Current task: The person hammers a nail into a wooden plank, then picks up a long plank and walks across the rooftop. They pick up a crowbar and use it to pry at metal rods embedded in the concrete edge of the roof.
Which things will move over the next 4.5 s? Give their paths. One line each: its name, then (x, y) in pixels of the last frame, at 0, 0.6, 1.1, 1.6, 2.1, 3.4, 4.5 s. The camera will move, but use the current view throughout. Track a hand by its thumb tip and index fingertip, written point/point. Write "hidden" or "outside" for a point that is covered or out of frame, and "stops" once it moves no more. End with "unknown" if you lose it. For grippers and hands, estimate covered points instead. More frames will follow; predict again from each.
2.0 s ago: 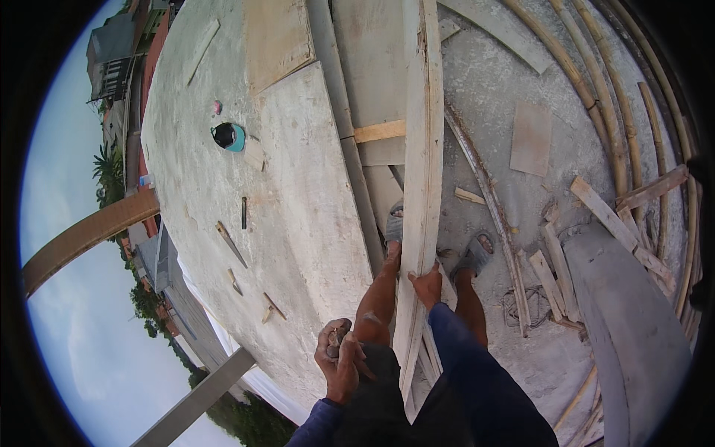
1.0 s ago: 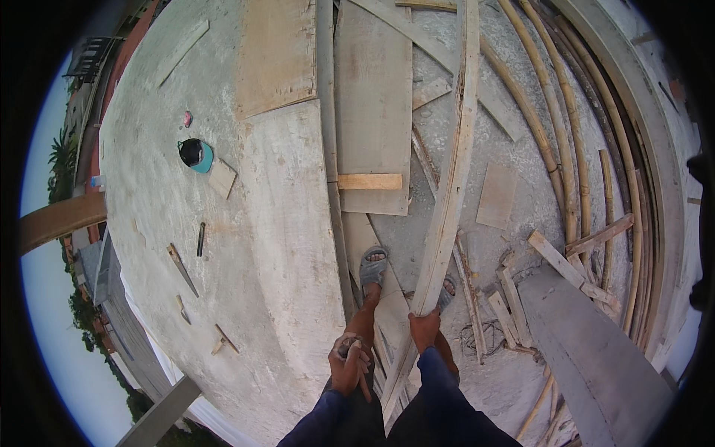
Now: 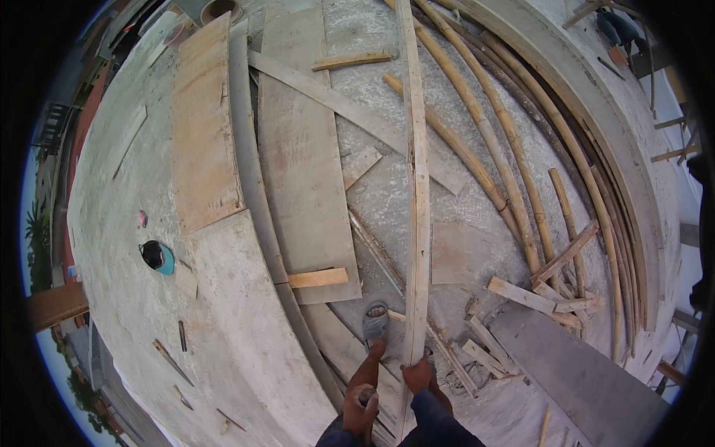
long pale wooden plank: (419, 240) (460, 176) (471, 194) (466, 193) (448, 204) (453, 150) (453, 150)
wooden-handled hammer: (364, 402) (360, 394) (357, 387) (361, 393) (365, 395) hidden hidden
left hand: (375, 397)/(371, 390) (369, 380)/(364, 371) (370, 383)/(371, 382) (374, 388)/(375, 387) (377, 390)/(372, 387) (288, 369)/(287, 361) (267, 70)/(272, 83)
right hand: (402, 366)/(423, 353) (442, 326)/(466, 314) (461, 310)/(481, 301) (454, 306)/(466, 296) (455, 325)/(458, 315) (537, 345)/(539, 338) outside

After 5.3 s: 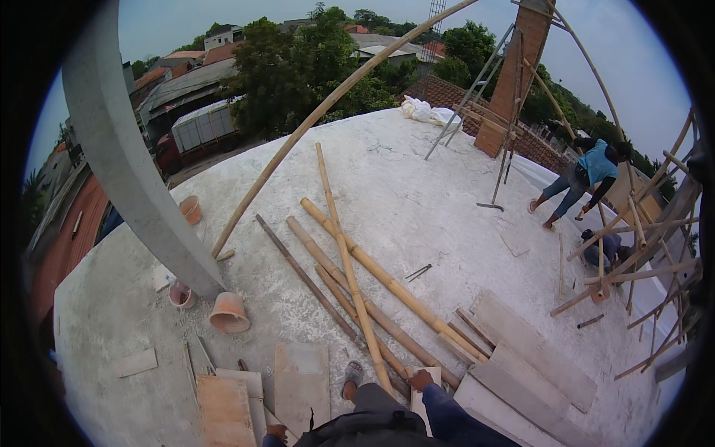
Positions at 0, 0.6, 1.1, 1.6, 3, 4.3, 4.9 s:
wooden-handled hammer: hidden hidden (268, 242) (338, 177) (410, 106) (412, 81) (424, 88)
left hand: (287, 424)/(287, 423) (280, 347)/(280, 349) (274, 243)/(274, 244) (345, 177)/(342, 177) (409, 99)/(411, 102) (411, 78)/(413, 82) (402, 90)/(395, 92)
right hand: (408, 378)/(416, 377) (406, 295)/(412, 294) (397, 310)/(400, 317) (409, 244)/(412, 249) (410, 110)/(412, 114) (412, 83)/(414, 85) (423, 87)/(424, 90)

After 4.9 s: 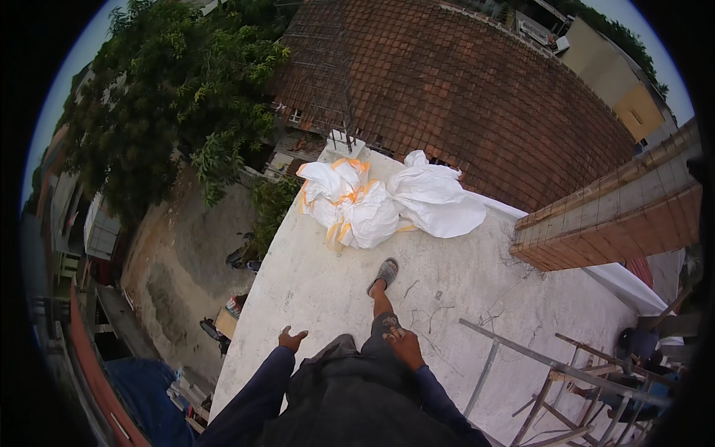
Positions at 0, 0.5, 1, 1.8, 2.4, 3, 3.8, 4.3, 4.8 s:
wooden-handled hammer: (393, 331) (400, 300) (396, 302) (388, 306) (385, 322) (382, 336) (320, 428) (330, 446) outside
white sack with orange trim: (349, 205) (349, 205) (349, 205) (460, 231) (449, 276) stops
left hand: (308, 331)/(289, 328) (331, 232)/(301, 226) (344, 205)/(328, 202) (463, 243)/(463, 238) (423, 298)/(419, 299) (348, 178)/(348, 179) (446, 400)/(447, 395) (428, 414)/(428, 408) outside
right hand: (386, 335)/(394, 334) (393, 296)/(400, 303) (375, 314)/(381, 319) (382, 302)/(387, 300) (381, 296)/(382, 305) (382, 333)/(375, 333) (324, 427)/(315, 423) outside/(327, 446) outside

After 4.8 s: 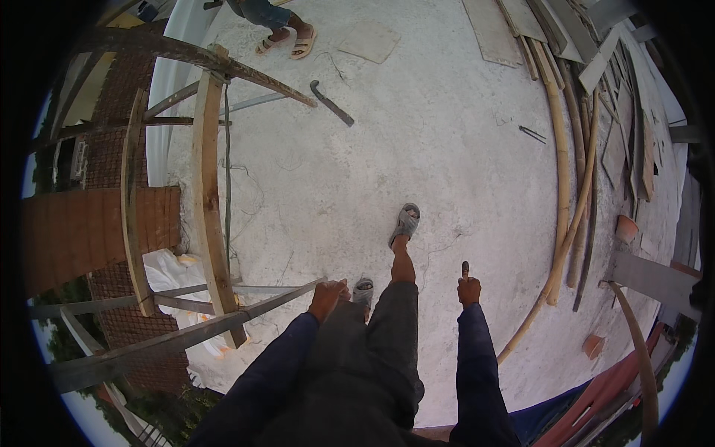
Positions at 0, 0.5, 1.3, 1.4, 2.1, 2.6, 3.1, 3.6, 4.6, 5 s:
wooden-handled hammer: (465, 274) (449, 165) (434, 167) (434, 167) (434, 167) hidden hidden hidden hidden hidden
machete with curved handle: (331, 104) (331, 104) (329, 101) (330, 101) (384, 214) (351, 353) (309, 411) (236, 398) (209, 426) (180, 405)
left hand: (343, 282)/(345, 289) (341, 155)/(340, 163) (345, 120)/(343, 124) (344, 120)/(342, 124) (368, 242)/(372, 234) (339, 368)/(341, 358) outside unknown
right hand: (460, 279)/(460, 284) (448, 168)/(452, 169) (415, 172)/(418, 171) (414, 172)/(417, 171) (403, 197)/(390, 185) (374, 337)/(370, 335) (322, 415)/(333, 410) (236, 404)/(244, 407) (209, 430)/(216, 432) (183, 409)/(185, 409)

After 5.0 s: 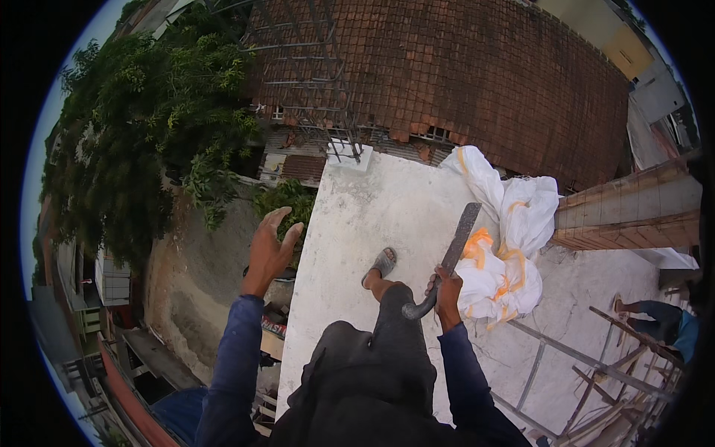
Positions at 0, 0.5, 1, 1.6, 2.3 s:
machete with curved handle: (449, 263) (394, 177) (374, 159) (384, 152) (380, 152)
left hand: (300, 227)/(286, 209) (345, 125)/(330, 108) (333, 104)/(331, 97) (331, 103)/(330, 97) (317, 102)/(325, 98)
right hand: (440, 267)/(437, 271) (390, 180)/(386, 186) (372, 163)/(373, 168) (379, 159)/(378, 164) (374, 156)/(372, 163)

